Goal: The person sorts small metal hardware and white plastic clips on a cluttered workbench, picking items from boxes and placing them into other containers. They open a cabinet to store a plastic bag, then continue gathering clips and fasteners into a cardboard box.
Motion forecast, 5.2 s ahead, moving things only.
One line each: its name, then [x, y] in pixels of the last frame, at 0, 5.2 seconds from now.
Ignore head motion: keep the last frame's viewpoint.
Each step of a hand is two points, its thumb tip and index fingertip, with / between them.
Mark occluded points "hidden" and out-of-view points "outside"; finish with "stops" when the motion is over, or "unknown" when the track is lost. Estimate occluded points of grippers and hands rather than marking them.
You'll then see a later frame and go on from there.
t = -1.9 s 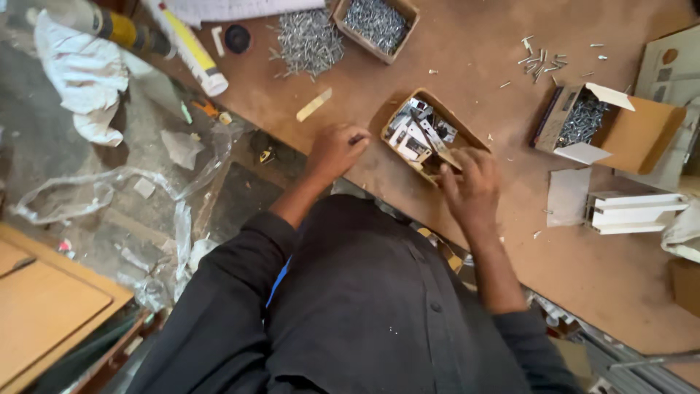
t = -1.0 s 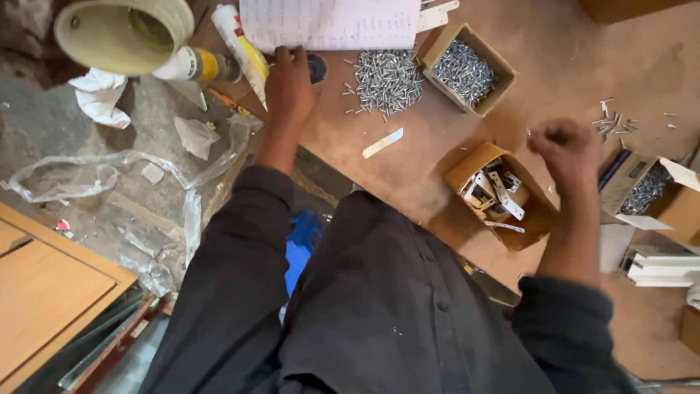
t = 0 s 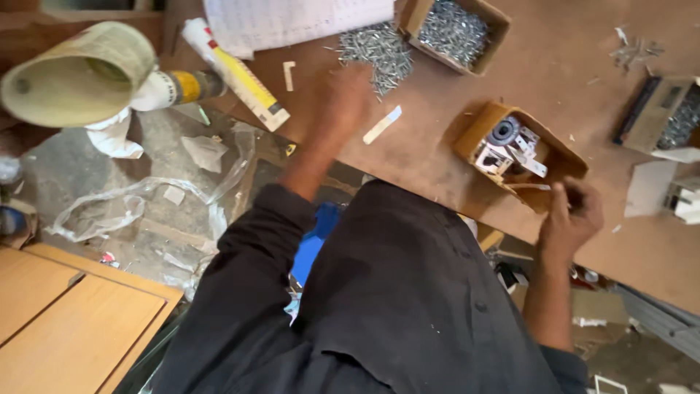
right hand: [556, 183]/[563, 180] [506, 263]/[508, 261]

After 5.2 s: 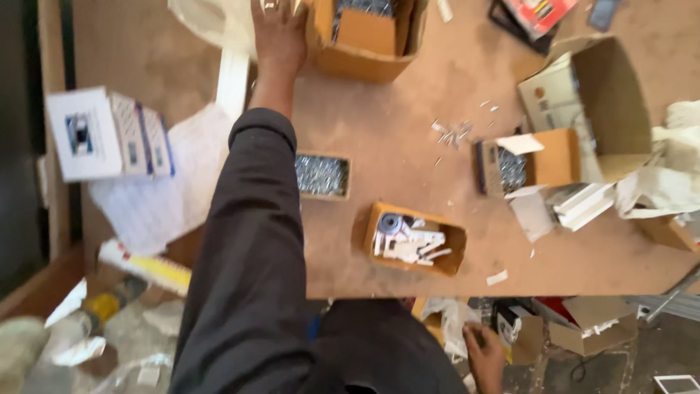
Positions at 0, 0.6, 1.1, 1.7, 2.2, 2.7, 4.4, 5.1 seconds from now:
white plastic bag: [660, 181] [660, 181] [660, 181] [660, 181] [660, 181] [660, 181] outside [537, 276]
flat white plastic strip: hidden outside [471, 14] [452, 33] [423, 217] [412, 231] stops
right hand: [466, 325]/[467, 322] [458, 336]/[462, 332] [454, 323]/[458, 321] [457, 335]/[460, 334] [469, 343]/[471, 340] [532, 253]/[536, 247] outside [543, 310]/[542, 291]

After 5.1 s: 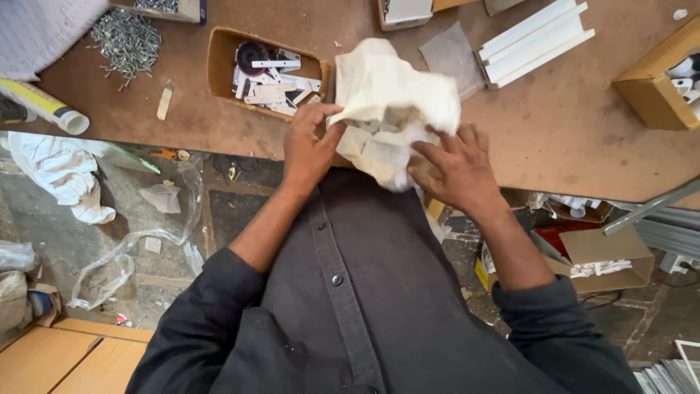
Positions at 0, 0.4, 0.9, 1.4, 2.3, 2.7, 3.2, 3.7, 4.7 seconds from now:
white plastic bag: [392, 109] [389, 104] [385, 95] [398, 101] [397, 114] [412, 115] [407, 132] [343, 174] [111, 213]
handful of white plastic clips: hidden hidden hidden hidden hidden hidden [428, 175] [359, 101] [229, 84]
left hand: [339, 120]/[338, 106] [340, 118]/[341, 105] [319, 138]/[319, 126] [346, 151]/[338, 130] [335, 131]/[343, 121] [362, 131]/[361, 109] [350, 123]/[355, 115] [276, 154]/[282, 141] [78, 218]/[82, 209]
right hand: [415, 166]/[416, 141] [363, 118]/[359, 100] [347, 93]/[345, 76] [355, 89]/[354, 72] [368, 106]/[367, 90] [387, 105]/[388, 91] [441, 158]/[438, 148] [373, 98]/[389, 73] [308, 156]/[312, 152]

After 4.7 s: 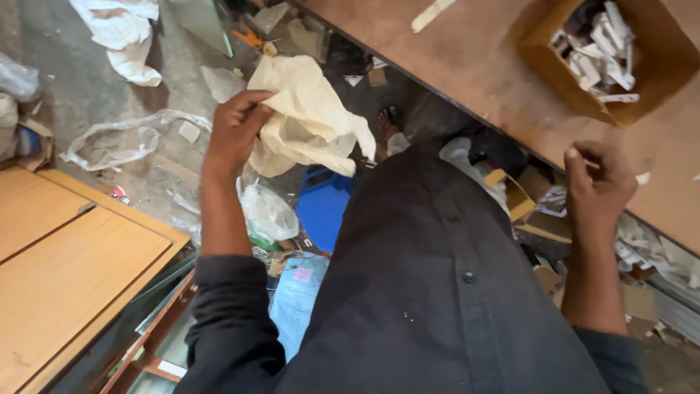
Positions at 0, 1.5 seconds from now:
white plastic bag: [304, 115] [292, 148]
left hand: [273, 107]/[277, 97] [259, 154]/[258, 144]
right hand: [576, 154]/[581, 150] [477, 145]/[481, 120]

